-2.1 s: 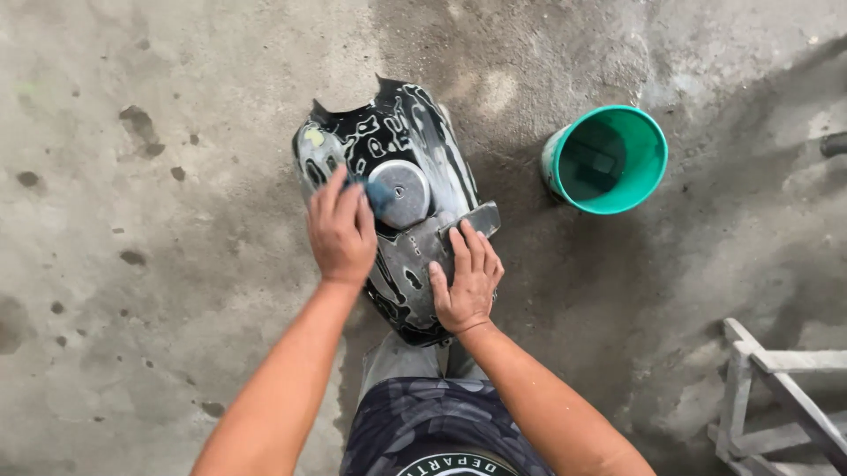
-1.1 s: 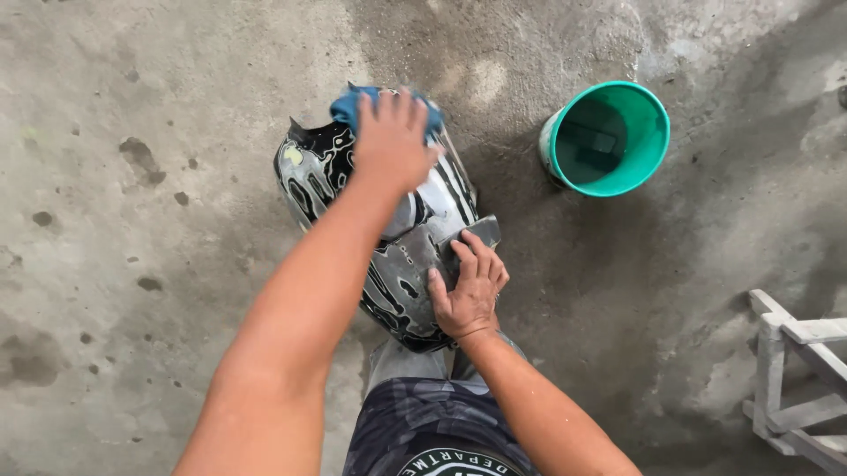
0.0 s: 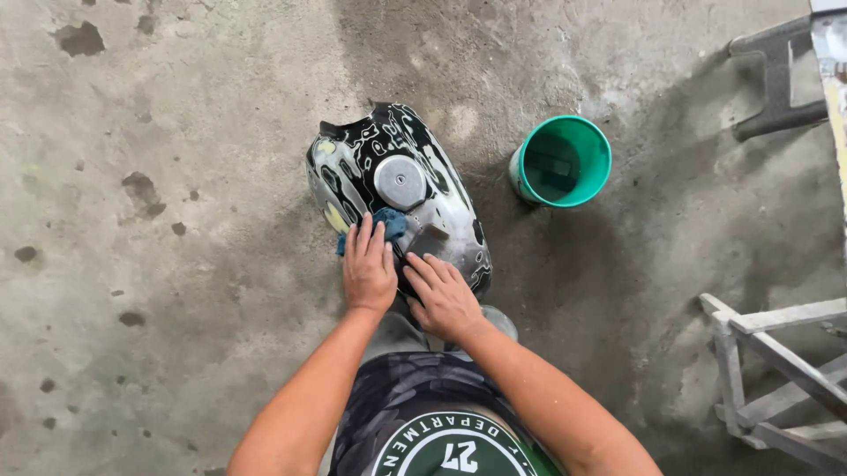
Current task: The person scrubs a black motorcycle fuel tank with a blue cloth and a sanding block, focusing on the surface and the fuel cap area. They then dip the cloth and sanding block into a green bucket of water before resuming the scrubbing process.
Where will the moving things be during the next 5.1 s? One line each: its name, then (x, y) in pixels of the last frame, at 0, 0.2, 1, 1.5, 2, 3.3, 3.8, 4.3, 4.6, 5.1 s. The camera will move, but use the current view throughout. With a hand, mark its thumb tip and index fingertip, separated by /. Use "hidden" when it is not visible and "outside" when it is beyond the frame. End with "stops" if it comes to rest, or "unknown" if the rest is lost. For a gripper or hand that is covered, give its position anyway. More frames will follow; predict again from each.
blue cloth: (377, 227) (370, 230) (314, 258) (314, 258) (314, 258) (571, 215) (573, 205) (526, 200) (515, 203) (517, 218)
dark gray sanding block: (426, 246) (416, 243) hidden hidden hidden (392, 247) stops
left hand: (390, 245)/(383, 222) (397, 233)/(391, 213) (386, 193)/(345, 161) (388, 184)/(351, 154) (381, 195)/(344, 169) (563, 213)/(560, 205) (557, 211)/(552, 204) (528, 205)/(525, 200) (523, 205)/(501, 197) (509, 241)/(508, 244)
right hand: (413, 300)/(409, 264) (417, 299)/(405, 270) (397, 190)/(402, 157) (400, 182)/(406, 146) (397, 206)/(401, 175) (577, 236)/(574, 223) (587, 224)/(586, 220) (547, 198)/(544, 197) (529, 204)/(534, 198) (518, 251)/(520, 243)

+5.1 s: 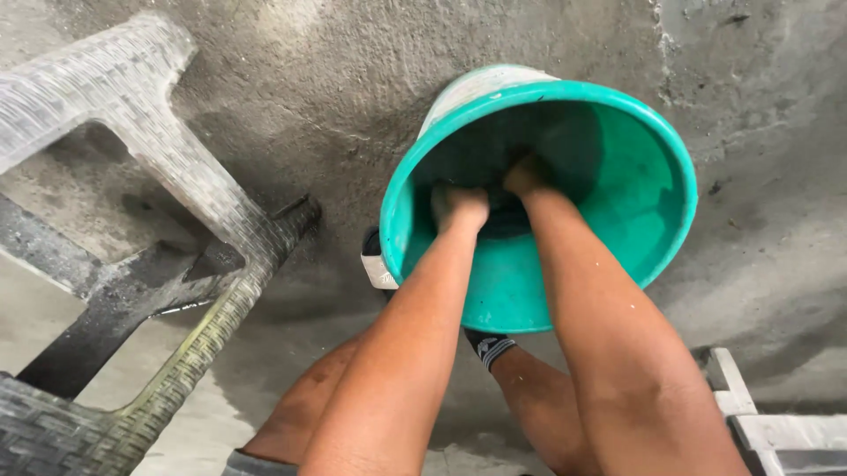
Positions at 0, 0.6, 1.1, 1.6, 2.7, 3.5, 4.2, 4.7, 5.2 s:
blue cloth: (477, 183) (462, 244) (479, 252) (444, 223) hidden hidden hidden hidden hidden
dark red sandpaper sheet: hidden hidden (560, 238) (546, 260) outside outside hidden hidden hidden
yellowish sandpaper sheet: hidden (548, 185) (531, 211) (518, 217) hidden hidden hidden hidden hidden
left hand: (476, 179)/(476, 180) (460, 266)/(450, 232) (527, 256)/(488, 214) (460, 237)/(447, 219) outside unknown
right hand: (501, 169)/(511, 150) (551, 225)/(558, 203) (520, 262)/(542, 270) (524, 283)/(525, 267) outside unknown

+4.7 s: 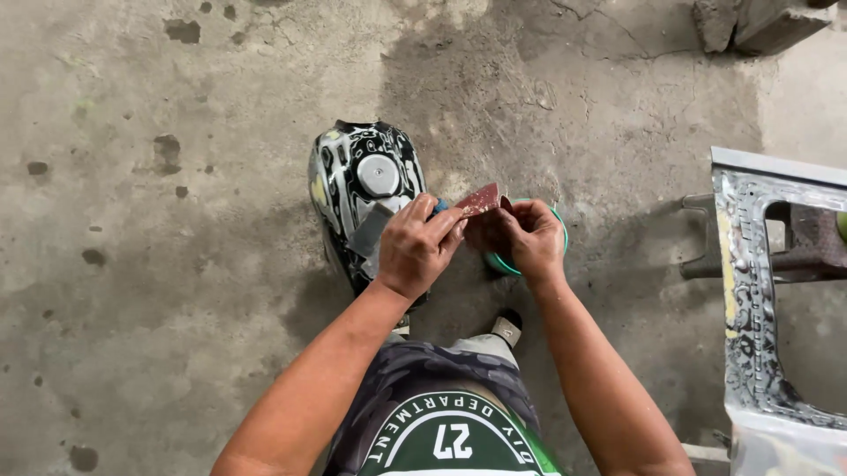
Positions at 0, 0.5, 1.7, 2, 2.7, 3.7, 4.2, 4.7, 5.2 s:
blue cloth: (438, 206) (433, 209) (401, 226) (409, 231) hidden hidden (407, 245) (390, 176) (385, 177)
dark red sandpaper sheet: (484, 212) (467, 217) (452, 194) (443, 198) (435, 205) (443, 220) (468, 232) (463, 248) (443, 249)
left hand: (461, 223)/(458, 213) (448, 231)/(453, 215) (397, 200)/(394, 192) (415, 206)/(417, 201) (402, 207)/(403, 202) (425, 233)/(431, 220) (420, 251)/(423, 240) (399, 181)/(398, 158) (394, 198)/(381, 166)
right hand: (501, 212)/(509, 204) (491, 202)/(484, 199) (498, 193)/(502, 178) (478, 186)/(474, 180) (464, 200)/(457, 189) (438, 229)/(433, 215) (469, 224)/(476, 214) (463, 242)/(473, 233) (444, 243)/(453, 235)

